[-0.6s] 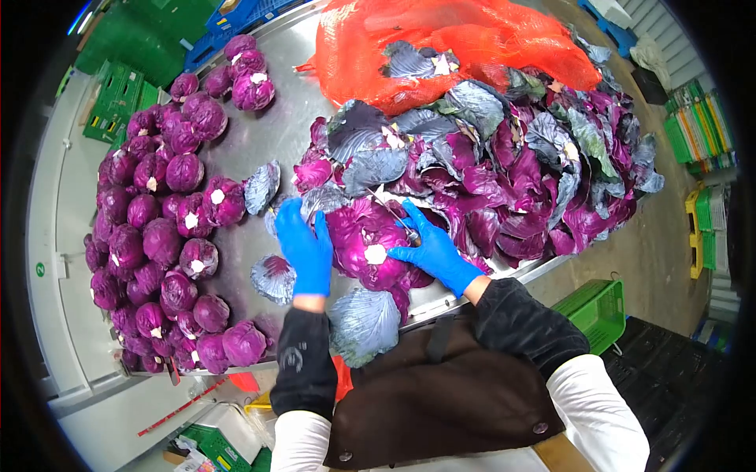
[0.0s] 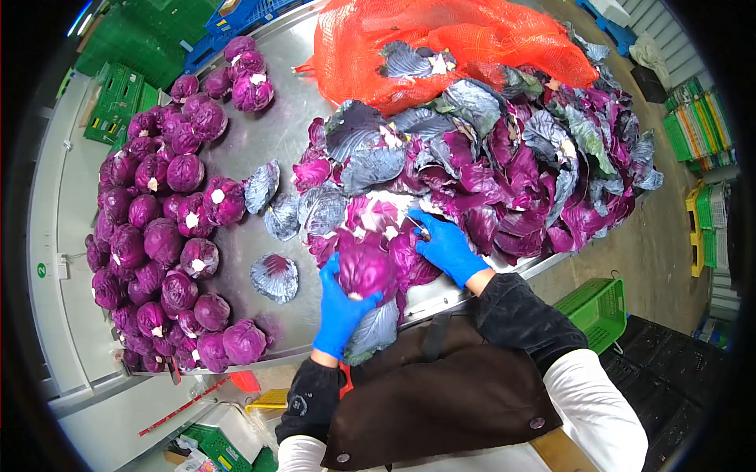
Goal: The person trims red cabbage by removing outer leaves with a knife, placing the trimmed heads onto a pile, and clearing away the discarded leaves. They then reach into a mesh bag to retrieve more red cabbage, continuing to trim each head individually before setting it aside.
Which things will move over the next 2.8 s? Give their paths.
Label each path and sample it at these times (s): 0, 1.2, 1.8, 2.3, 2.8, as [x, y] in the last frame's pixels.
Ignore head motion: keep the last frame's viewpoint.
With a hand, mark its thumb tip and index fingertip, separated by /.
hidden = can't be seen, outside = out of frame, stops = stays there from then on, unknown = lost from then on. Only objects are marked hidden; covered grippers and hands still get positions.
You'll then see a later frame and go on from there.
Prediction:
red cabbage head: [364, 268] [316, 278] [168, 332] [148, 320] [148, 320]
small trimming knife: [416, 227] hidden [382, 249] [378, 267] [543, 20]
bunch of purple outer cabbage leaves: [396, 236] [384, 236] [384, 236] [383, 233] [416, 204]
left hand: [381, 295]/[343, 261] [321, 285]/[340, 267] [153, 352]/[166, 337] [204, 300]/[182, 301] [287, 175]/[289, 176]
right hand: [416, 241]/[410, 210] [379, 227]/[383, 174] [388, 276]/[387, 267] [370, 284]/[369, 269] [527, 43]/[536, 32]

